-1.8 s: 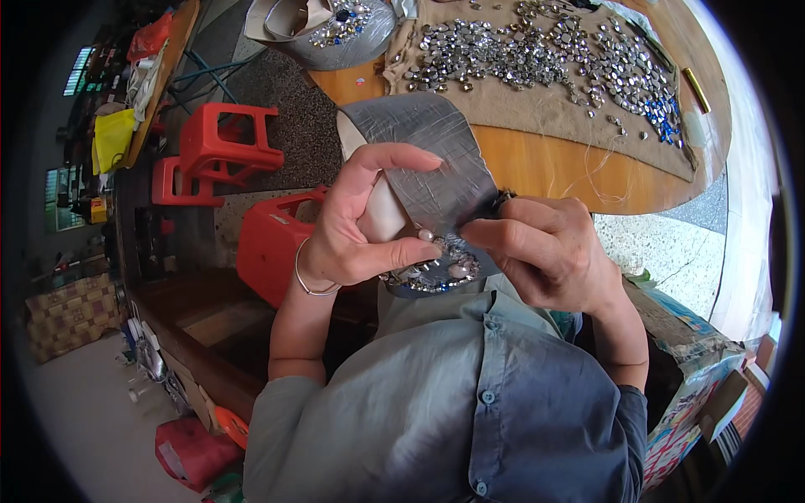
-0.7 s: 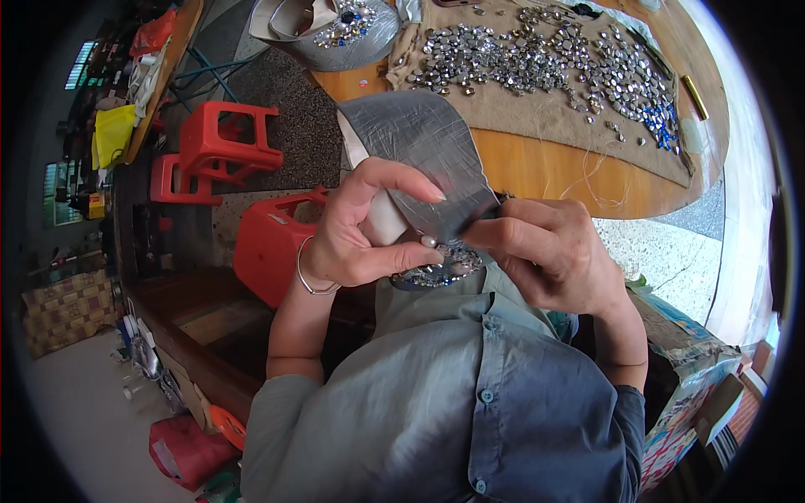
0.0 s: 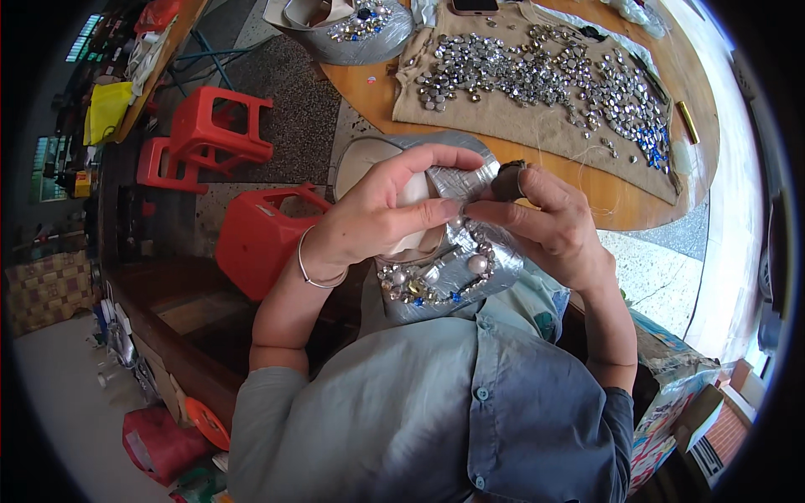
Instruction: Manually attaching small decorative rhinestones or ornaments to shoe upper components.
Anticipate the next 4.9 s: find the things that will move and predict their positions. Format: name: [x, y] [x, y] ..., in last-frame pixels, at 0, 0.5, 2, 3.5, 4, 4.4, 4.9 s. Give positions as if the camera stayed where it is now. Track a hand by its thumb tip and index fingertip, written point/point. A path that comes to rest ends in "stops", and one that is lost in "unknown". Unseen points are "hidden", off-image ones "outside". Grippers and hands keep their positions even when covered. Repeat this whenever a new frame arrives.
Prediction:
silver shoe upper with rhinestones: [440, 226] [427, 197] [372, 134] [466, 168] [369, 161] [304, 175] [346, 157]
sewing needle with thread: [463, 211] [464, 187] [447, 159] hidden [696, 161] [761, 315] hidden
left hand: [461, 207]/[477, 162] [459, 178]/[469, 128] [394, 145]/[324, 96] [464, 194]/[432, 99] [362, 173]/[346, 96] [273, 173]/[265, 111] [333, 159]/[315, 108]
right hand: [504, 228]/[479, 209] [497, 224]/[466, 214] [476, 163]/[465, 151] [512, 185]/[472, 125] [708, 180]/[711, 172] [757, 306]/[760, 304] [743, 269]/[741, 262]

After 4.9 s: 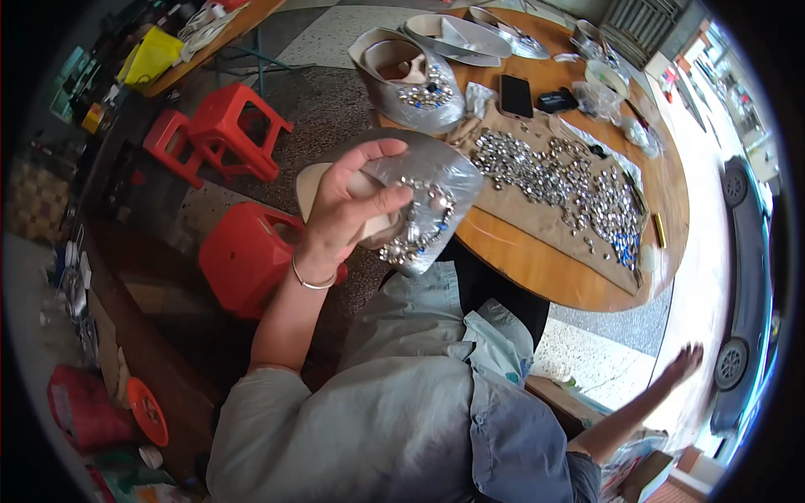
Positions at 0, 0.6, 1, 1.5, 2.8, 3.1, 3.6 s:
silver shoe upper with rhinestones: [413, 195] [497, 255] [495, 258] [499, 260] [453, 251] [460, 249] [435, 251]
sewing needle with thread: hidden hidden hidden hidden [616, 237] [492, 268] hidden
left hand: [405, 192]/[400, 147] [508, 280]/[526, 238] [512, 280]/[528, 244] [513, 282]/[532, 247] [466, 274]/[477, 237] [486, 284]/[500, 243] [449, 264]/[459, 224]
right hand: [694, 353]/[692, 348] [499, 301]/[504, 265] [497, 307]/[502, 271] [499, 305]/[500, 261] [641, 256]/[628, 252] [511, 282]/[514, 270] [725, 326]/[726, 319]

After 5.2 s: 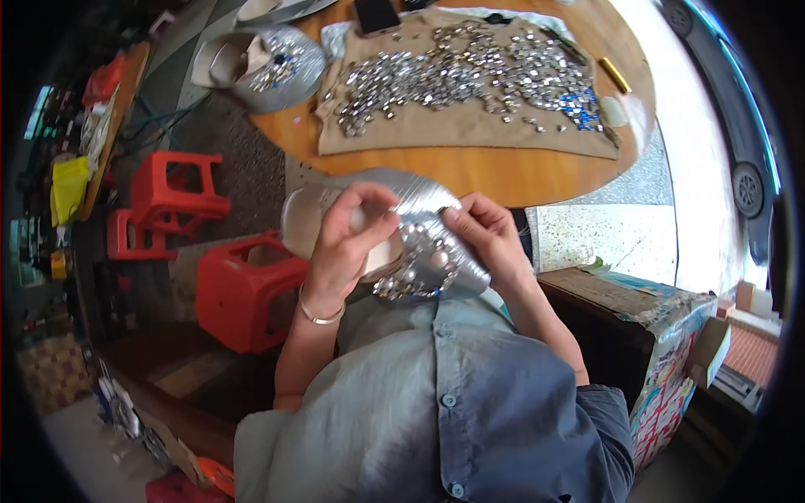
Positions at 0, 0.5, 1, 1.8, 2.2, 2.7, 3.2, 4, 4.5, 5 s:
sewing needle with thread: hidden [592, 126] [600, 130] [582, 127] [560, 128] [551, 117] [553, 135] stops
left hand: [395, 216]/[392, 200] [370, 201]/[381, 197] [368, 203]/[380, 203] [377, 206]/[389, 205] [379, 207]/[390, 205] stops
right hand: [455, 212]/[454, 219] [597, 136]/[599, 134] [609, 142]/[611, 135] [591, 131]/[591, 124] [569, 138]/[569, 131] [562, 129]/[559, 120] [562, 143]/[562, 138] stops

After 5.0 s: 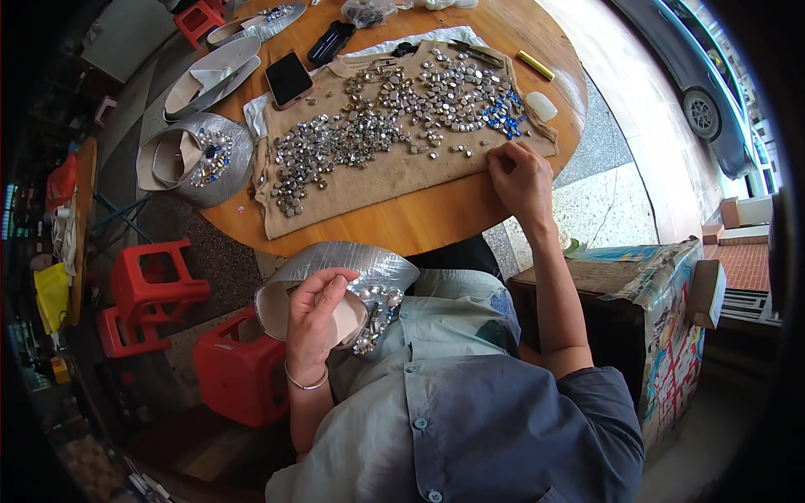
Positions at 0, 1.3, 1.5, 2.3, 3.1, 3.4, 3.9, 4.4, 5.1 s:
silver shoe upper with rhinestones: [357, 289] [319, 274] [314, 278] [368, 302] [363, 293] [364, 292] [363, 292] [328, 291] [328, 255]
sewing needle with thread: [487, 152] [375, 258] [371, 274] [436, 277] [403, 294] [401, 294] [400, 294] hidden hidden
blue rhinestone: hidden [377, 262] [374, 280] hidden hidden hidden hidden hidden hidden
left hand: [339, 280]/[350, 274] [368, 276]/[371, 266] [363, 280]/[365, 270] [376, 293]/[374, 267] [386, 305]/[379, 265] [385, 304]/[379, 265] [382, 304]/[379, 263] [378, 303]/[400, 269] [377, 303]/[395, 275]
right hand: [497, 156]/[498, 153] [391, 264]/[383, 249] [386, 280]/[377, 266] [467, 282]/[465, 279] [422, 302]/[413, 297] [421, 303]/[411, 296] [421, 302]/[410, 294] [401, 305]/[406, 293] [397, 278]/[369, 263]

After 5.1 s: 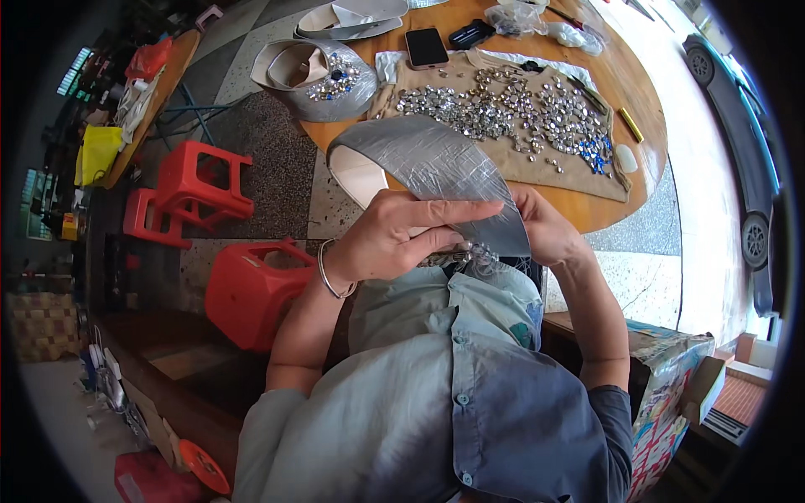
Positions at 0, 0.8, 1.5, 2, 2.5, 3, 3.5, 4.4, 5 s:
silver shoe upper with rhinestones: [434, 182] [278, 190] [266, 198] [421, 222] [444, 224] [448, 230] [452, 240] [388, 210] [329, 190]
sewing needle with thread: hidden [723, 261] [713, 276] [524, 186] hidden hidden hidden hidden hidden
blue rhinestone: hidden [262, 185] [239, 191] [397, 212] [425, 229] [429, 237] [443, 242] hidden hidden
left hand: [457, 241]/[492, 215] [247, 168]/[258, 146] [232, 178]/[231, 154] [389, 208]/[397, 155] [418, 227]/[433, 170] [419, 232]/[435, 173] [437, 243]/[445, 187] [426, 246]/[424, 220] [354, 187]/[343, 162]
right hand: [482, 227]/[462, 206] [728, 260]/[724, 255] [718, 273]/[712, 273] [543, 188]/[533, 180] [461, 265]/[454, 239] [464, 253]/[454, 244] [447, 281]/[463, 242] [564, 172]/[558, 167] [659, 192]/[659, 171]

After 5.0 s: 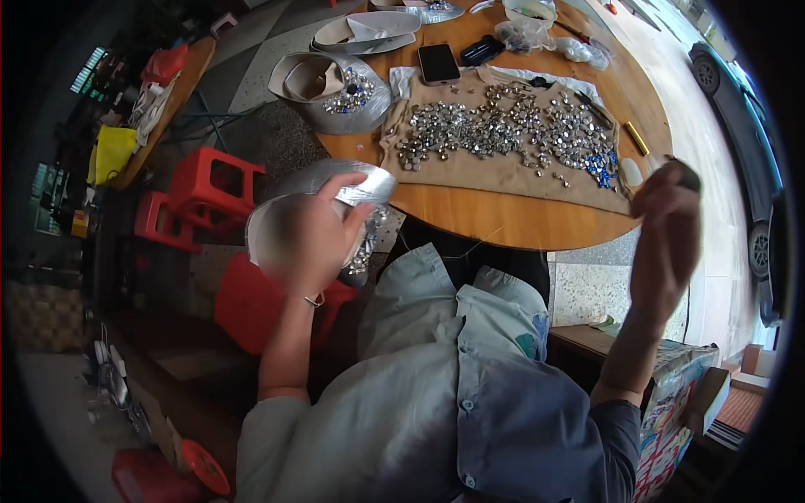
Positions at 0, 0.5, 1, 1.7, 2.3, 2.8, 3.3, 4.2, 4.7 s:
silver shoe upper with rhinestones: [340, 207] [413, 240] [409, 238] [419, 251] [425, 229] [425, 229] [425, 230] [420, 231] [424, 249]
sewing needle with thread: hidden [436, 242] [437, 249] [444, 247] [447, 240] [445, 250] stops
left hand: [364, 206]/[354, 181] [413, 238]/[412, 194] [415, 248]/[413, 201] [416, 243]/[410, 202] [418, 244]/[400, 204] [420, 251]/[400, 212] [417, 255]/[403, 216] [424, 252]/[412, 214] [433, 251]/[425, 219]
right hand: [660, 213]/[660, 192] [468, 255]/[451, 234] [478, 264]/[454, 244] [470, 250]/[470, 243] [480, 252]/[471, 239] [482, 267]/[468, 244] [483, 265]/[466, 245] [489, 264]/[464, 245] [492, 265]/[463, 248]

